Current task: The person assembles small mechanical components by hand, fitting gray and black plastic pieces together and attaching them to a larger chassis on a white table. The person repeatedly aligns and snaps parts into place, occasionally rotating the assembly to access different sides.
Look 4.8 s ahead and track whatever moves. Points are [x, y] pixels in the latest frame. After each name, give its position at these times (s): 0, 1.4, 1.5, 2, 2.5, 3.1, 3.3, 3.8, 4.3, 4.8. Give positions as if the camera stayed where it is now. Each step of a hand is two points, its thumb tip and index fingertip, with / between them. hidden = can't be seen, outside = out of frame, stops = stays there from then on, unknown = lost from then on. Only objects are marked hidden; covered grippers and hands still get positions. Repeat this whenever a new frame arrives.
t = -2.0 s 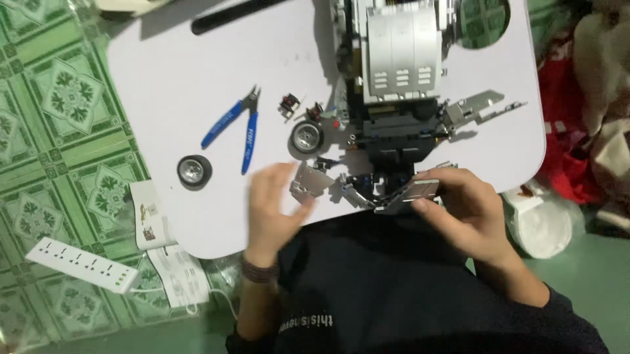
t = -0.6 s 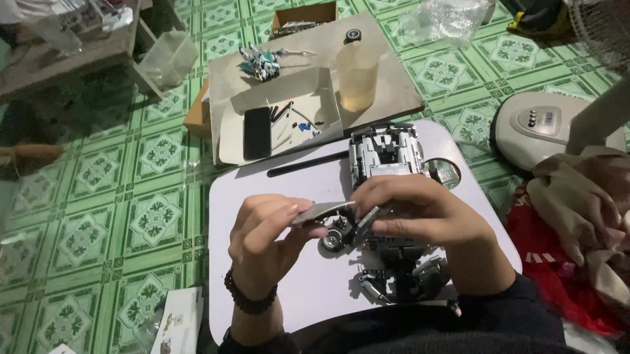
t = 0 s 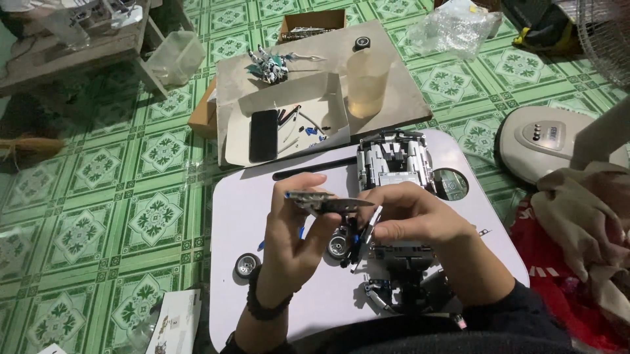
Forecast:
silver angled side panel: [323, 202] [311, 222] [311, 228] [321, 249] [306, 223] [296, 197] [298, 196] [296, 204] [319, 226] [336, 220]
silver tapered panel with black backing: [363, 236] [383, 219] [384, 218] [384, 223] [386, 220] [390, 227] [391, 228] [390, 228] [400, 214] [406, 211]
left hand: [335, 219]/[323, 184] [330, 216]/[315, 198] [330, 217]/[314, 202] [330, 244]/[327, 220] [328, 238]/[294, 206] [313, 223]/[265, 184] [314, 220]/[242, 168] [313, 237]/[304, 213] [354, 223]/[346, 229] [367, 238]/[359, 223]
right hand: [376, 234]/[364, 228] [391, 214]/[386, 227] [405, 212]/[385, 222] [410, 225]/[402, 210] [417, 212]/[394, 205] [399, 223]/[389, 218] [398, 228]/[391, 223] [401, 224]/[392, 220] [427, 225]/[422, 209] [420, 208]/[409, 205]

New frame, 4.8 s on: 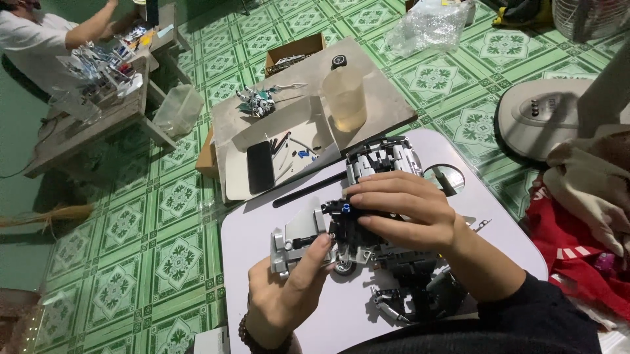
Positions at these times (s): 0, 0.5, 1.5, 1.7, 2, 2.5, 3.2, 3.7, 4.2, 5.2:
silver angled side panel: [300, 243] [304, 242] [316, 242] [315, 246] [316, 250] [314, 243] [314, 231] [314, 227] [315, 222] [311, 231]
silver tapered panel with black backing: [356, 224] [357, 224] [361, 222] [362, 222] [358, 220] [353, 223] [357, 208] [354, 198] [356, 194] [340, 205]
left hand: [335, 255]/[320, 242] [336, 259]/[331, 244] [329, 265]/[301, 218] [329, 264]/[306, 228] [327, 265]/[306, 242] [327, 256]/[308, 226] [329, 246]/[314, 204] [331, 238]/[315, 202] [333, 232]/[319, 206] [327, 237]/[307, 195]
right hand: [368, 219]/[359, 218] [372, 220]/[358, 215] [370, 217]/[371, 224] [385, 227]/[381, 225] [377, 223]/[382, 225] [373, 231]/[373, 229] [381, 231]/[349, 187] [363, 215]/[347, 169] [353, 217]/[347, 165] [342, 233]/[330, 188]

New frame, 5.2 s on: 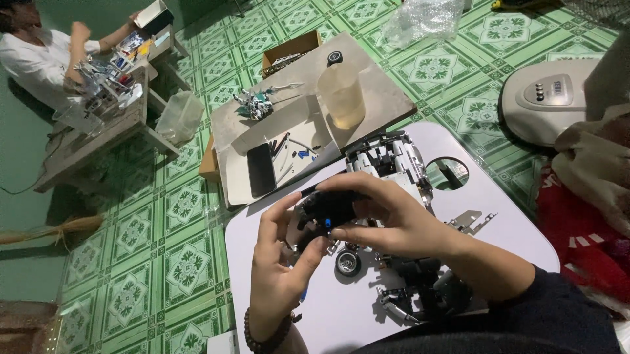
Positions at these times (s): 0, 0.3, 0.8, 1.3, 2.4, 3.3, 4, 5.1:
silver angled side panel: [305, 234] [303, 240] [304, 241] [304, 242] [316, 255] [315, 246] [322, 261] [325, 286]
silver tapered panel with black backing: [332, 206] [330, 213] [326, 206] [328, 211] [325, 223] [327, 228] [328, 249] [301, 239]
left hand: [321, 240]/[299, 198] [325, 242]/[295, 196] [328, 240]/[296, 199] [328, 246]/[305, 201] [318, 250]/[297, 213] [334, 248]/[289, 202] [321, 254]/[322, 243] [305, 263]/[303, 241]
right hand: [335, 235]/[320, 190] [336, 231]/[320, 203] [336, 229]/[330, 221] [338, 232]/[322, 207] [343, 240]/[338, 193] [346, 227]/[341, 203] [347, 243]/[336, 229] [352, 235]/[341, 246]

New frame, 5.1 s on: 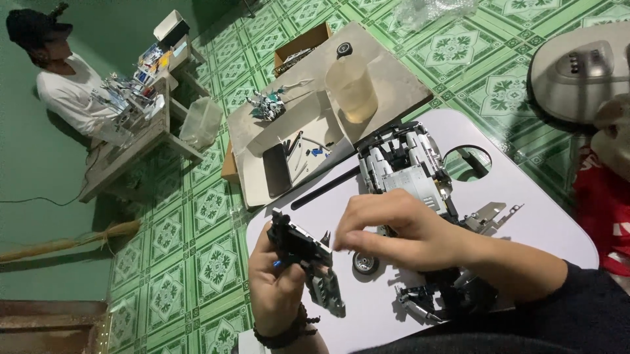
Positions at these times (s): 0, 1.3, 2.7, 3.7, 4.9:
silver angled side panel: [325, 290] [361, 275] [389, 243] [400, 301] [384, 300]
silver tapered panel with black backing: [299, 244] [342, 254] [391, 210] [433, 306] [393, 343]
left hand: [301, 268]/[303, 245] [357, 277]/[329, 234] [391, 224]/[391, 193] [415, 312]/[406, 290] [381, 319]/[397, 286]
right hand: [344, 240]/[334, 251] [411, 203]/[398, 196] [496, 238]/[491, 228] [451, 310]/[449, 287] [484, 253]/[474, 252]

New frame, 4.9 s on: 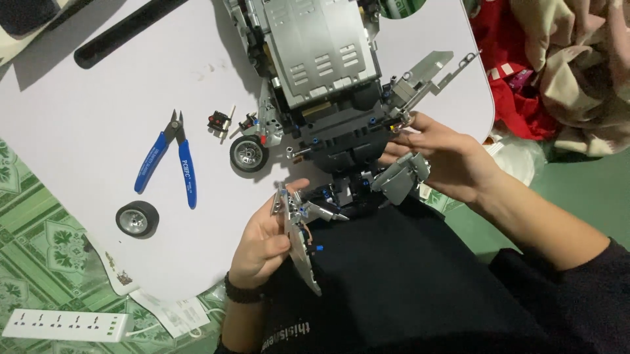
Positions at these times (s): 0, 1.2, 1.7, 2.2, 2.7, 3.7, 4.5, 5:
silver angled side panel: [289, 211] [296, 206] [281, 215] [278, 222] [281, 226] [277, 243] [281, 267] [288, 248]
silver tapered panel with black backing: [306, 264] [338, 221] [323, 225] [323, 227] [331, 229] [329, 248] [334, 280] [344, 258]
large silver and black model chassis: [325, 64] [310, 82] [302, 90] [292, 97] [284, 100] [303, 91] [306, 99] [275, 119]
left hand: [291, 245]/[301, 184] [313, 224]/[282, 203] [304, 244]/[283, 230] [318, 260]/[277, 232] [319, 263]/[271, 245] [309, 284]/[276, 258] [317, 318]/[275, 289] [328, 295]/[290, 268]
right hand: [413, 140]/[392, 130] [402, 169]/[344, 156] [391, 182]/[352, 171] [394, 191]/[377, 185] [400, 191]/[377, 187] [377, 228]/[375, 178] [430, 220]/[400, 182] [405, 232]/[381, 175]

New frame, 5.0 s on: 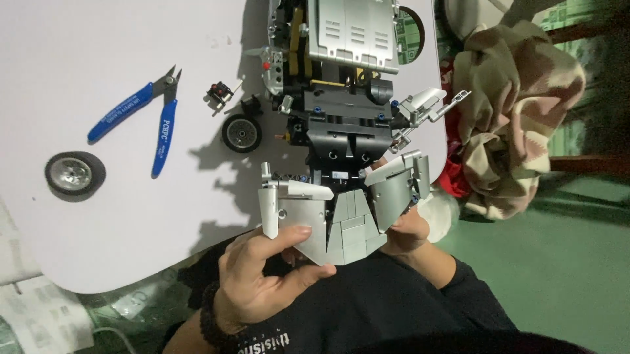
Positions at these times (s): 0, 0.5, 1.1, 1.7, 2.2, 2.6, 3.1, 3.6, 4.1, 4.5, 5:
silver angled side panel: [295, 214] [297, 205] [311, 209] [329, 184] [345, 172] [354, 183] [344, 192] [351, 181] [354, 176] [356, 179] [360, 177]
silver tapered panel with black backing: [352, 229] [340, 224] [348, 213] [358, 216] [365, 215] [370, 224] [374, 208] [377, 189] [378, 184] stops
large silver and black model chassis: [345, 74] [336, 77] [330, 106] [331, 134] [336, 127] [355, 132] [343, 121] [329, 91] [339, 78] [342, 81] [348, 79]
left hand: [326, 268]/[297, 232] [318, 244]/[318, 226] [311, 228]/[335, 216] [336, 209]/[348, 198] [343, 183]/[344, 165] [353, 197]/[356, 166] [364, 186]/[340, 193] [375, 183]/[362, 178] [377, 175]/[363, 180] [370, 184]/[364, 166] [358, 168]/[347, 170]
right hand: [401, 218]/[384, 169] [369, 225]/[368, 164] [358, 215]/[365, 173] [366, 242]/[362, 224] [366, 239]/[369, 218] [368, 230]/[378, 206] [380, 216]/[403, 185] [384, 190]/[411, 153] [389, 180]/[419, 143] [391, 181]/[415, 141] [401, 182]/[407, 151]

